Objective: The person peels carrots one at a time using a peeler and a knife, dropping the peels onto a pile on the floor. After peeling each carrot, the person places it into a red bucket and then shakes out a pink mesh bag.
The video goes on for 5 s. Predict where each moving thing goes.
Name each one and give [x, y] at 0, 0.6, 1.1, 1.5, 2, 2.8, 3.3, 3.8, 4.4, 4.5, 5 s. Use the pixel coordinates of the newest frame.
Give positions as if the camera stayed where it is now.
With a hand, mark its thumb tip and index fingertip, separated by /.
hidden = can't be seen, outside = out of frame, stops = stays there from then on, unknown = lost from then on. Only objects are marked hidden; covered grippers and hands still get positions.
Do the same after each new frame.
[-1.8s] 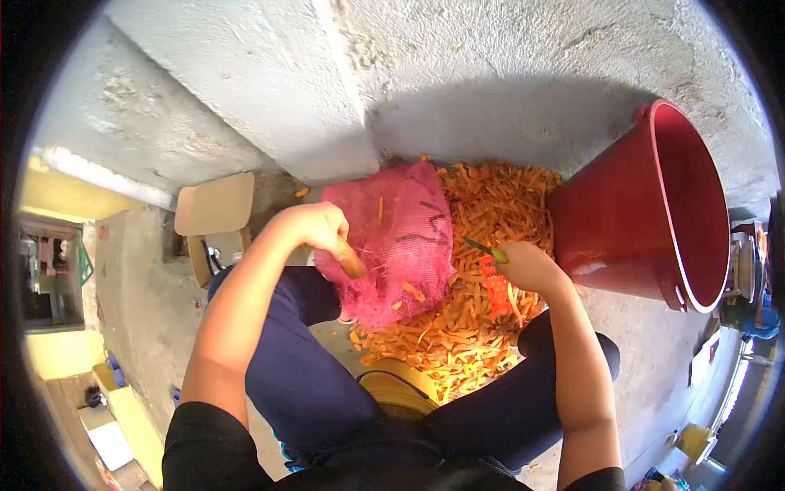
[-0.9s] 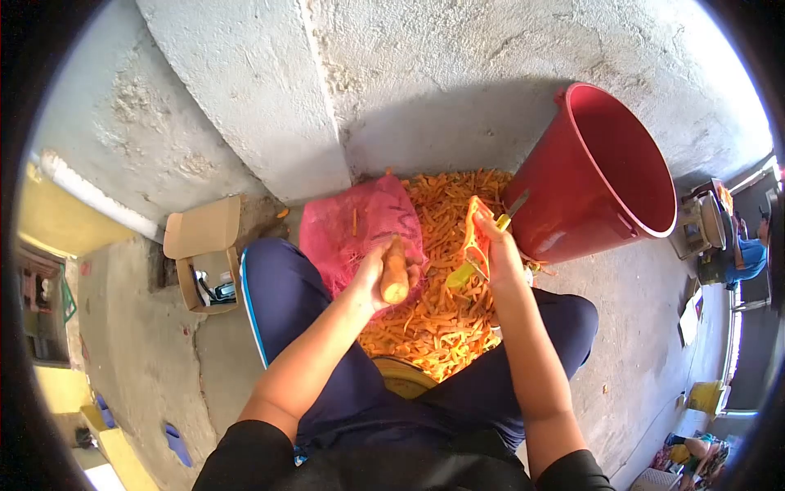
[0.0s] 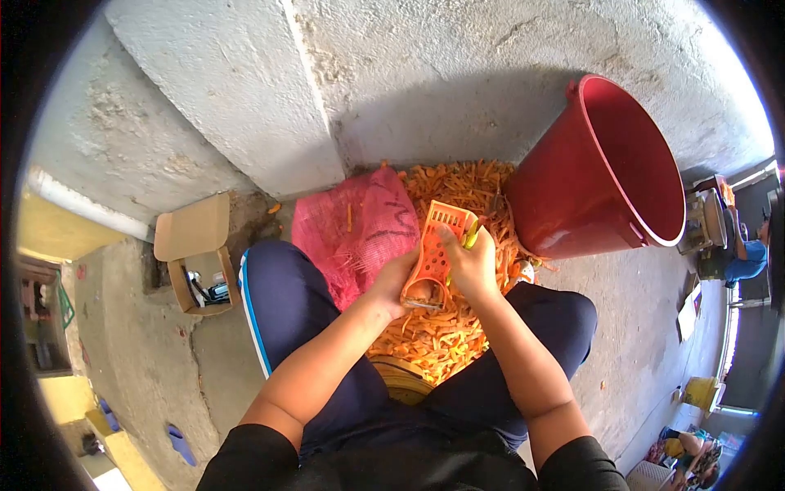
long tapered carrot: [421, 291] [423, 284] [415, 301] [417, 302] [426, 288] [421, 303] [420, 302] [426, 289] [418, 307] [422, 298] [421, 288]
orange plastic peeler: [438, 250] [518, 199] [431, 259] [431, 260] [499, 205] [434, 259] [431, 261] [509, 202] [431, 264] [439, 257] [466, 232]
knife with yellow-green handle: [473, 232] [550, 201] [471, 247] [468, 249] [537, 200] [475, 249] [465, 247] [549, 199] [469, 257] [475, 250] [515, 224]
left hand: [421, 247]/[440, 248] [423, 257]/[441, 273] [418, 248]/[441, 251] [420, 253]/[439, 255] [425, 261]/[445, 278] [412, 249]/[439, 257] [420, 246]/[441, 251] [423, 258]/[443, 273] [415, 253]/[440, 264] stops
right hand: [442, 227]/[439, 218] [527, 183]/[529, 198] [436, 237]/[437, 230] [431, 240]/[434, 231] [513, 185]/[512, 185] [440, 237]/[440, 230] [431, 240]/[435, 234] [525, 181]/[523, 189] [435, 244]/[439, 238] [444, 235]/[449, 234] [477, 213]/[475, 209]

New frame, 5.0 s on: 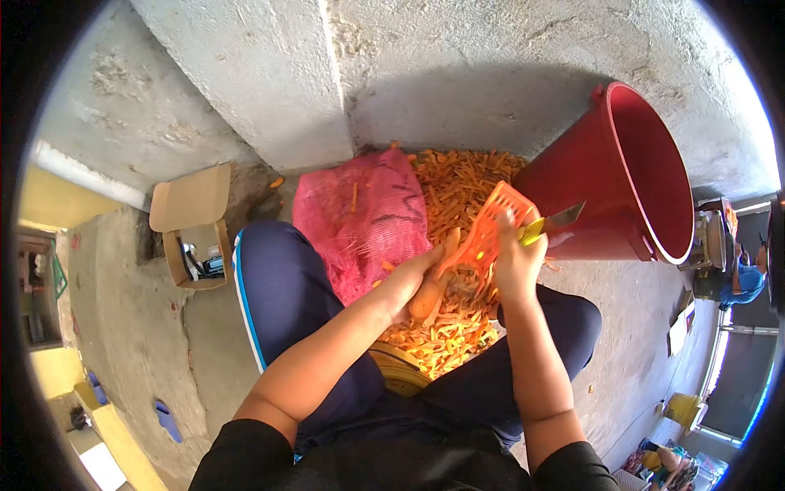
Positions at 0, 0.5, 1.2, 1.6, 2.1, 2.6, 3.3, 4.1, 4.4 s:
long tapered carrot: [433, 281] [426, 301] [439, 294] [431, 274] [423, 296] [429, 292] [430, 272] [440, 279] [430, 265]
orange plastic peeler: [489, 228] [450, 261] [553, 199] [488, 228] [442, 256] [451, 251] [523, 205] [493, 212] [539, 198]
knife with yellow-green handle: [541, 226] [489, 254] [585, 210] [538, 224] [483, 248] [489, 242] [572, 207] [537, 205] [579, 203]
left hand: [436, 247]/[458, 261] [433, 238]/[455, 251] [449, 266]/[470, 280] [434, 249]/[451, 256] [426, 242]/[448, 248] [430, 240]/[454, 248] [425, 245]/[448, 258] [440, 249]/[461, 265] [444, 265]/[447, 258]
right hand: [503, 210]/[501, 205] [458, 240]/[462, 230] [572, 185]/[569, 189] [502, 207]/[501, 207] [452, 234]/[450, 226] [462, 226]/[461, 224] [543, 187]/[538, 202] [515, 190]/[514, 199] [563, 184]/[557, 186]

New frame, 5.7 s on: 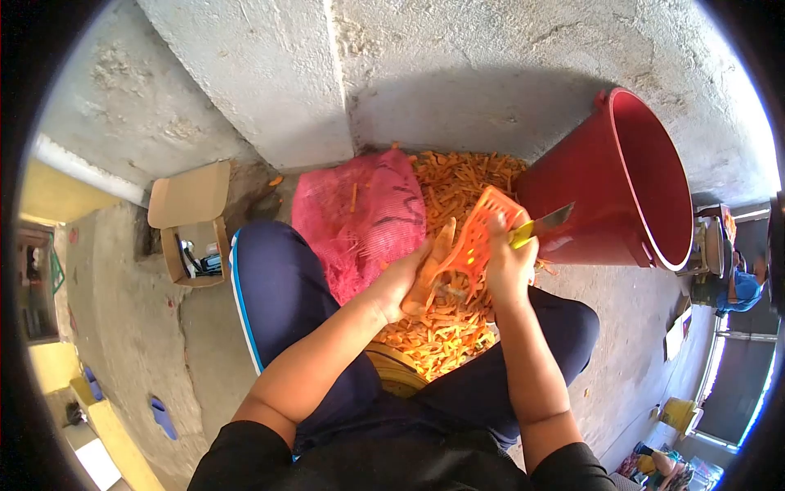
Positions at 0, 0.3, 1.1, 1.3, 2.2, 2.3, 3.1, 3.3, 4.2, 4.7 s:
long tapered carrot: [429, 269] [427, 294] [427, 294] [433, 286] [431, 272] [434, 267] [439, 275] [436, 257] [452, 288] [439, 263]
orange plastic peeler: [475, 236] [450, 252] [452, 253] [478, 234] [494, 223] [484, 231] [539, 207] [509, 224] [458, 262] [448, 289]
knife with yellow-green handle: [531, 228] [493, 241] [492, 248] [517, 228] [542, 221] [532, 225] [582, 215] [539, 215] [469, 246] [457, 236]
left hand: [429, 246]/[451, 257] [441, 248]/[461, 262] [429, 246]/[453, 259] [438, 254]/[457, 270] [433, 249]/[456, 266] [432, 251]/[452, 263] [449, 269]/[457, 267] [448, 274]/[443, 259] [461, 305]/[455, 285] [445, 275]/[451, 255]
right hand: [496, 213]/[491, 213] [464, 226]/[464, 231] [465, 228]/[469, 230] [495, 211]/[499, 226] [513, 202]/[507, 204] [502, 206]/[495, 210] [563, 191]/[559, 194] [515, 203]/[518, 207] [462, 255]/[467, 253] [438, 253]/[426, 248]

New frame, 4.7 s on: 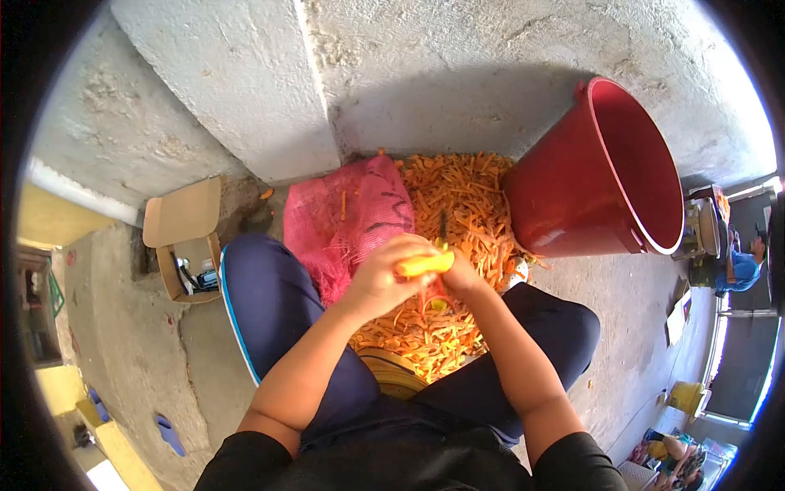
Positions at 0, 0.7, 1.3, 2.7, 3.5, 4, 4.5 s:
long tapered carrot: [423, 264] [415, 250] [417, 251] [392, 304] hidden hidden hidden
orange plastic peeler: [437, 290] [446, 296] [446, 296] [439, 333] [515, 311] [480, 269] [470, 264]
knife with yellow-green handle: [443, 237] [441, 261] [443, 258] [417, 308] [497, 270] [461, 239] [443, 241]
left hand: [430, 276]/[434, 255] [414, 267]/[404, 252] [409, 268]/[403, 247] [378, 309]/[379, 299] [359, 278]/[360, 280] [361, 233]/[362, 234] [372, 245]/[374, 248]
right hand: [425, 255]/[413, 251] [446, 270]/[453, 267] [443, 264]/[451, 266] [432, 314]/[432, 311] [508, 283]/[513, 279] [473, 246]/[476, 244] [456, 244]/[458, 239]

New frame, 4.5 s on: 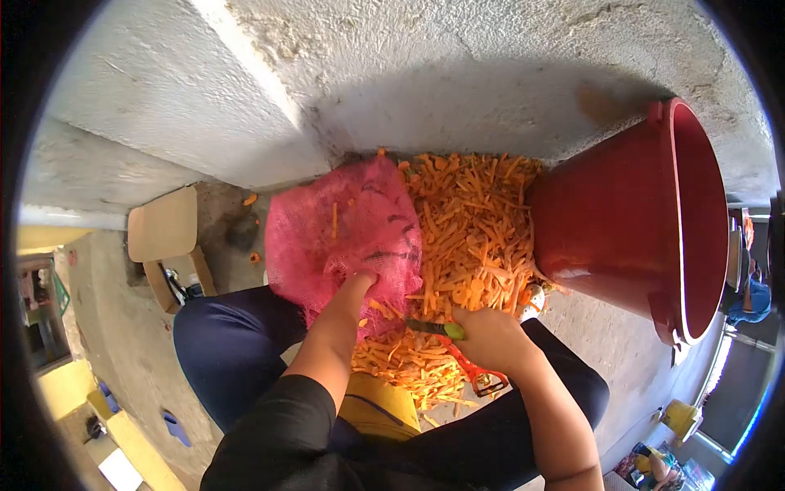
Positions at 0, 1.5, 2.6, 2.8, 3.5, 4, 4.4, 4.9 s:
short thick carrot: hidden hidden hidden [349, 326] [483, 298] [466, 272] [449, 308] [424, 368]
orange plastic peeler: [471, 365] [465, 349] [476, 366] [488, 375] [561, 346] [563, 337] [553, 322] [499, 370]
knife with yellow-green handle: [442, 329] [444, 328] [449, 333] [456, 337] [585, 307] [586, 301] [583, 304] [568, 362]
pink mesh bag: [346, 241] [350, 232] [343, 262] [347, 261] [340, 244] stops
left hand: [368, 265]/[371, 268] [376, 189]/[370, 187] [361, 266]/[362, 268] [363, 321]/[361, 318] [474, 318]/[471, 277] [467, 288]/[456, 259] [459, 302]/[462, 293] [421, 339]/[452, 361]
right hand: [457, 337]/[462, 325] [457, 332]/[465, 322] [461, 339]/[472, 330] [468, 349]/[477, 338] [579, 326]/[581, 317] [581, 322]/[580, 312] [575, 299]/[566, 303] [526, 357]/[527, 339]

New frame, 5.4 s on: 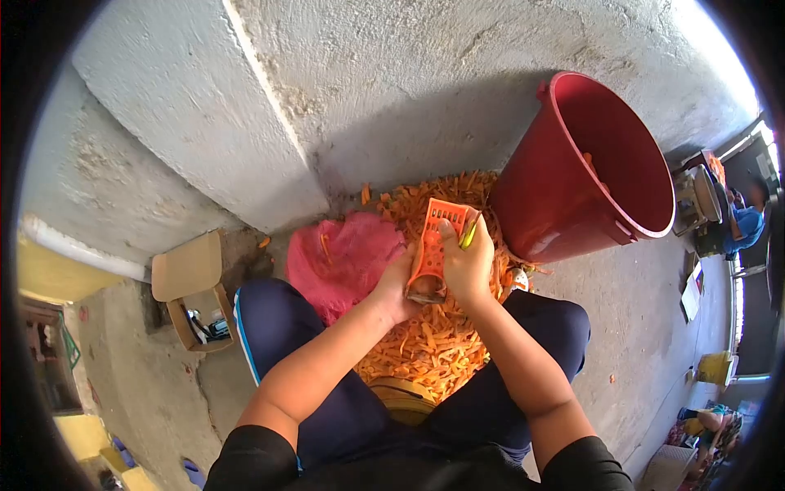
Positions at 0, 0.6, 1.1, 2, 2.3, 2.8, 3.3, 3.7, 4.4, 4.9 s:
short thick carrot: [423, 285] [419, 269] [436, 292] [408, 271] [412, 269] [415, 289] [411, 275] [423, 287] [421, 291] [413, 299]
orange plastic peeler: [435, 245] [445, 232] [519, 196] [466, 220] [448, 229] [424, 250] [433, 243] [465, 213] [466, 213] [421, 257]
knife with yellow-green handle: [470, 230] [495, 216] [552, 196] [510, 208] [494, 212] [461, 237] [481, 231] [507, 199] [507, 203] [459, 246]
left hand: [414, 242]/[441, 247] [414, 243]/[439, 250] [429, 261]/[456, 275] [422, 249]/[429, 252] [411, 238]/[432, 245] [409, 243]/[433, 247] [404, 243]/[431, 247] [418, 254]/[446, 268] [415, 261]/[441, 279] [411, 258]/[432, 257]
right hand: [446, 220]/[456, 219] [460, 208]/[469, 199] [528, 181]/[539, 182] [477, 201]/[482, 196] [461, 207]/[465, 202] [437, 223]/[451, 211] [443, 221]/[453, 209] [477, 191]/[487, 188] [479, 194]/[493, 187] [427, 234]/[439, 219]

